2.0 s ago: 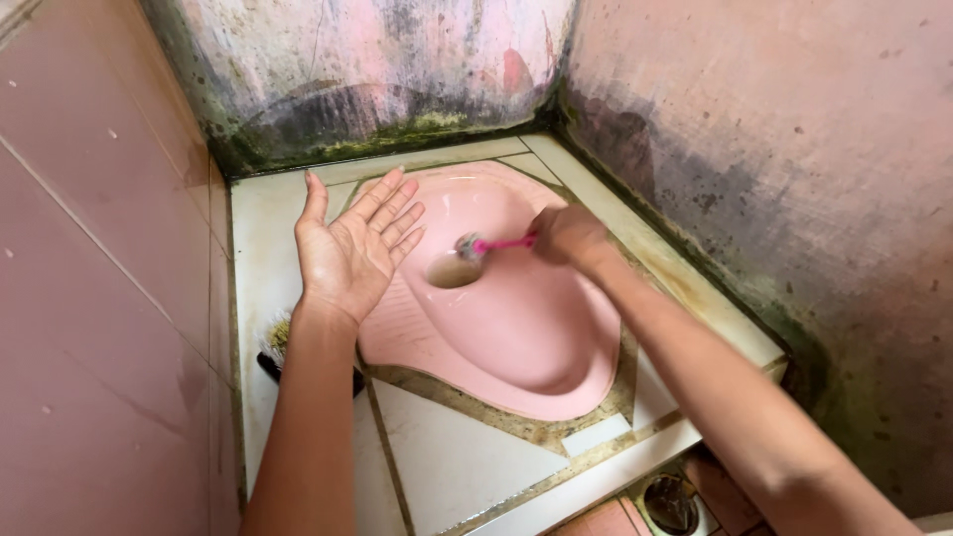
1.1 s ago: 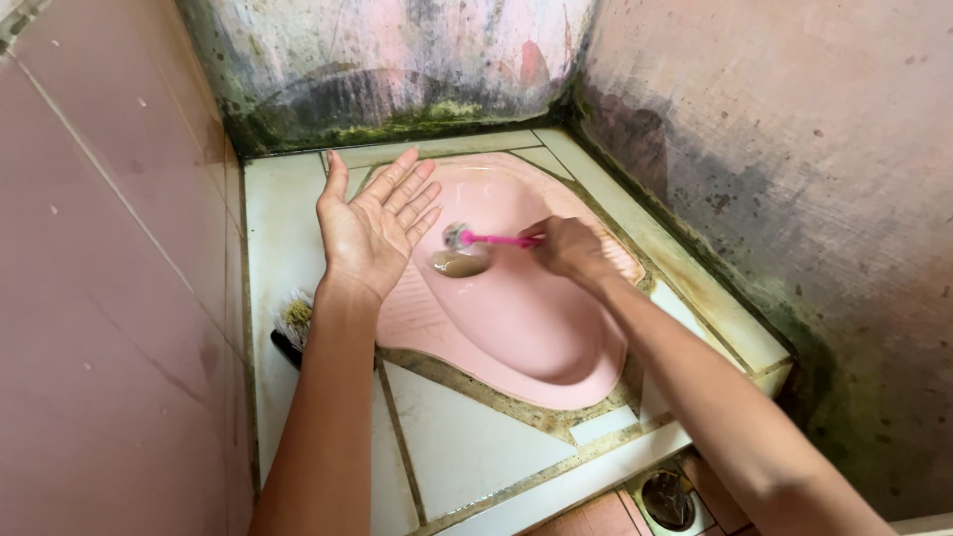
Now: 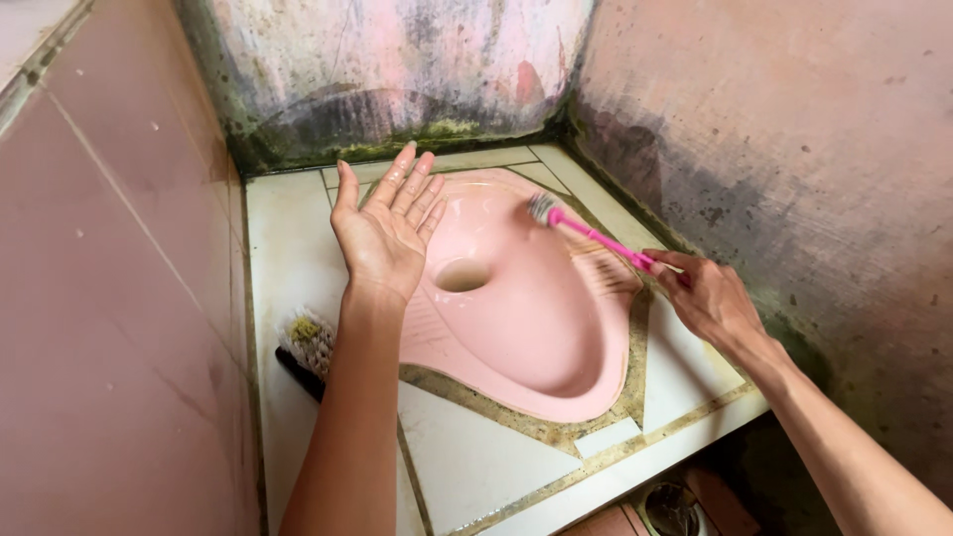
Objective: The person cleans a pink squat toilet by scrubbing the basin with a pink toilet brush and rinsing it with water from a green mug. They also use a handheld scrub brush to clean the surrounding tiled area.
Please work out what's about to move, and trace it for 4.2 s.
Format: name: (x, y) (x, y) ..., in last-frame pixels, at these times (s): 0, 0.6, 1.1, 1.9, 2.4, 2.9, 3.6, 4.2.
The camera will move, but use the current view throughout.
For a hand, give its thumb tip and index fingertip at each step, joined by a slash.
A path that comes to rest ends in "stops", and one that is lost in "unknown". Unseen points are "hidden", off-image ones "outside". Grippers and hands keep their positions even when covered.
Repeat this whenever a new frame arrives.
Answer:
pink toilet brush: (610, 244) (499, 218) (561, 222) (498, 217) (503, 205) (486, 209) (587, 299) (529, 247)
left hand: (337, 162)/(413, 146) (456, 195)/(424, 160) (455, 227)/(421, 176) (423, 210)/(387, 171) (400, 194)/(369, 168) (394, 196)/(368, 174) (471, 166)/(471, 169) (429, 150)/(448, 155)
right hand: (653, 268)/(651, 257) (522, 235)/(523, 238) (570, 247)/(578, 249) (510, 238)/(512, 240) (508, 235)/(512, 231) (501, 232)/(503, 226) (621, 322)/(629, 332) (551, 270)/(541, 259)

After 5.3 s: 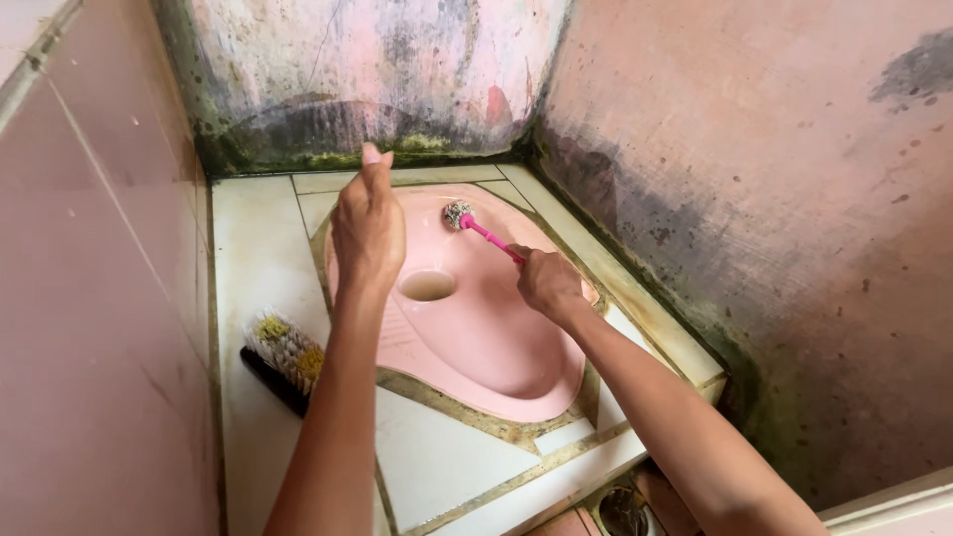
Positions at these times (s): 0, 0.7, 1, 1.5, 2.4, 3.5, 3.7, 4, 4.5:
pink toilet brush: (500, 244) (542, 237) (537, 244) (531, 238) (529, 228) (545, 258) (549, 244) (558, 246) (539, 246)
left hand: (370, 143)/(387, 153) (359, 146)/(377, 155) (361, 141)/(377, 151) (352, 143)/(372, 151) (346, 172)/(399, 174) (415, 219)/(474, 207) (438, 214)/(460, 203) (441, 210)/(476, 207) (432, 212)/(487, 206)
right hand: (523, 259)/(523, 251) (557, 261)/(550, 241) (558, 266)/(551, 250) (547, 261)/(542, 244) (551, 248)/(543, 233) (559, 284)/(549, 277) (566, 266)/(551, 260) (573, 265)/(563, 261) (558, 264)/(556, 256)

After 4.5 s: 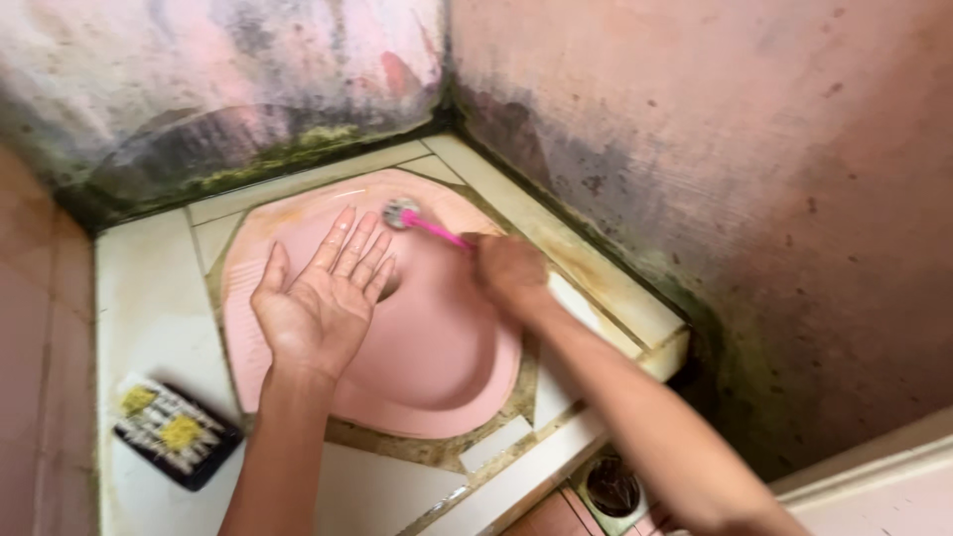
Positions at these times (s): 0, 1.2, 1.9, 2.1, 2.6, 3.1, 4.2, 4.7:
pink toilet brush: (450, 237) (535, 219) stops
black handheld scrub brush: (176, 432) (176, 432) (168, 442) (280, 330) (506, 248) (487, 249) (383, 221) (398, 194)
left hand: (278, 241)/(357, 214) (39, 246)/(158, 189) outside/(71, 187) outside/(116, 178) (102, 236)/(209, 192) (194, 223)/(271, 178) (163, 231)/(239, 206) (155, 230)/(231, 205)
right hand: (475, 252)/(476, 242) (477, 265)/(484, 244) (163, 496)/(214, 403) (311, 344)/(319, 310) (506, 286)/(511, 222) (481, 256)/(490, 225) (382, 241)/(363, 231) (401, 218)/(382, 209)

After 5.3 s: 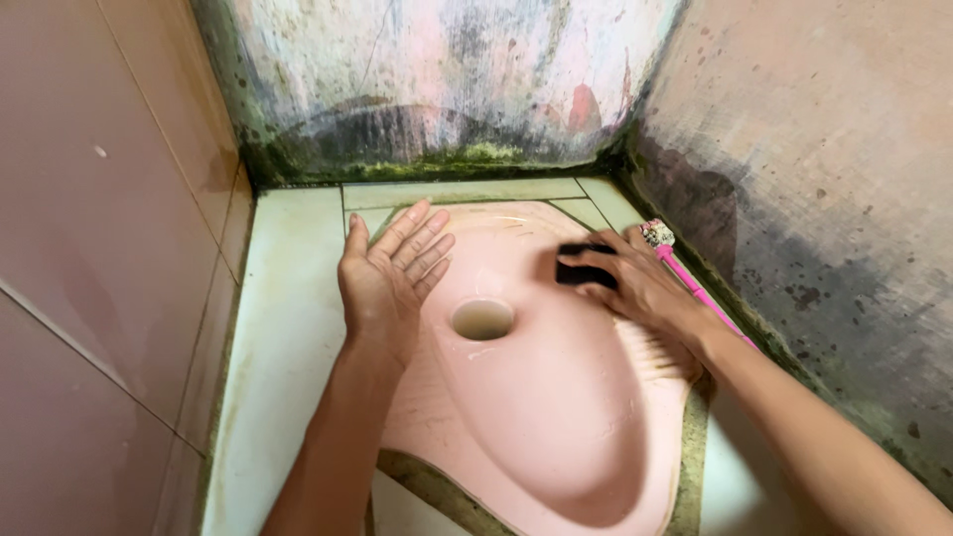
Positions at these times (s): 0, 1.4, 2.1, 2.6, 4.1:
black handheld scrub brush: (593, 270) (506, 190) (431, 194) (573, 189) (382, 226)
left hand: (353, 216)/(425, 204) (296, 187)/(374, 177) (220, 217)/(309, 197) (200, 222)/(292, 190) (208, 209)/(297, 172)
right hand: (581, 289)/(567, 259) (485, 197)/(501, 170) (397, 207)/(413, 172) (537, 194)/(555, 162) (367, 247)/(372, 202)

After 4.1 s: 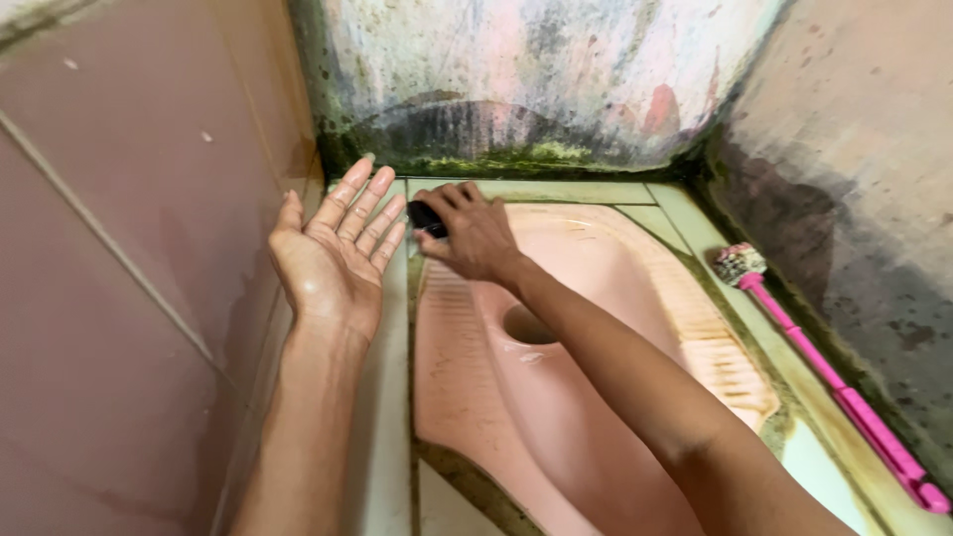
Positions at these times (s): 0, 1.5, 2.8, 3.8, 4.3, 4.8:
black handheld scrub brush: (441, 219) (610, 242) (544, 318) (599, 340) (648, 361) (649, 400)
left hand: (286, 192)/(370, 160) (285, 196)/(366, 160) (313, 220)/(395, 185) (402, 218)/(486, 186) (409, 224)/(491, 194) (411, 205)/(499, 174)
right hand: (424, 239)/(433, 194) (582, 271)/(588, 217) (546, 328)/(534, 296) (602, 357)/(588, 324) (636, 387)/(628, 355) (638, 408)/(628, 376)

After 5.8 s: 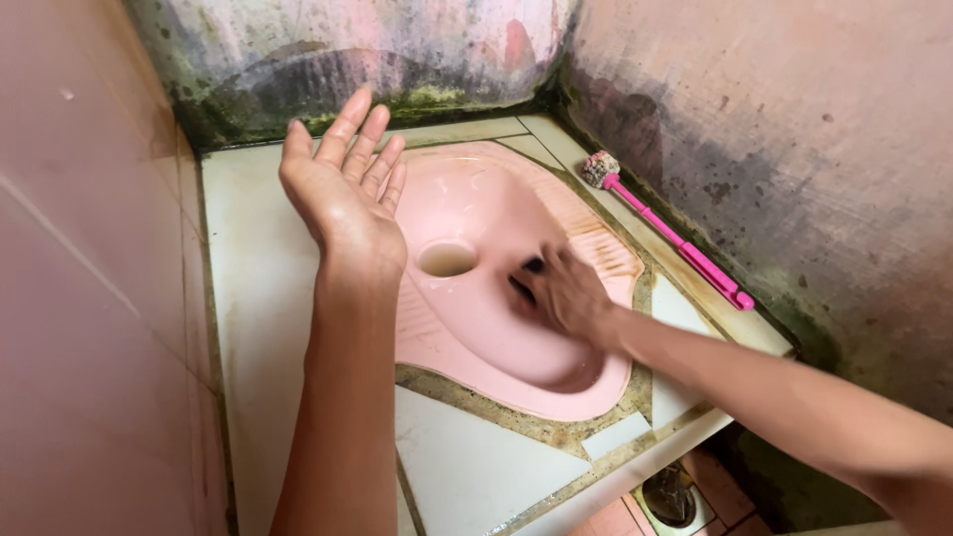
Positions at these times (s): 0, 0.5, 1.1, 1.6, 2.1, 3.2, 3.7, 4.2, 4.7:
black handheld scrub brush: (536, 283) (497, 297) (494, 304) (508, 346) (443, 300) (521, 339) (446, 274) (492, 255) (482, 282)
left hand: (294, 124)/(369, 91) (292, 122)/(367, 89) (262, 146)/(340, 109) (246, 153)/(322, 113) (240, 158)/(313, 119) (246, 160)/(318, 124) (243, 167)/(315, 135) (255, 174)/(324, 143) (264, 175)/(336, 141)
right hand: (512, 300)/(505, 269) (484, 302)/(478, 266) (490, 310)/(474, 283) (505, 341)/(485, 308) (445, 295)/(438, 270) (512, 342)/(495, 305) (442, 283)/(431, 253) (482, 266)/(476, 243) (476, 294)/(464, 263)

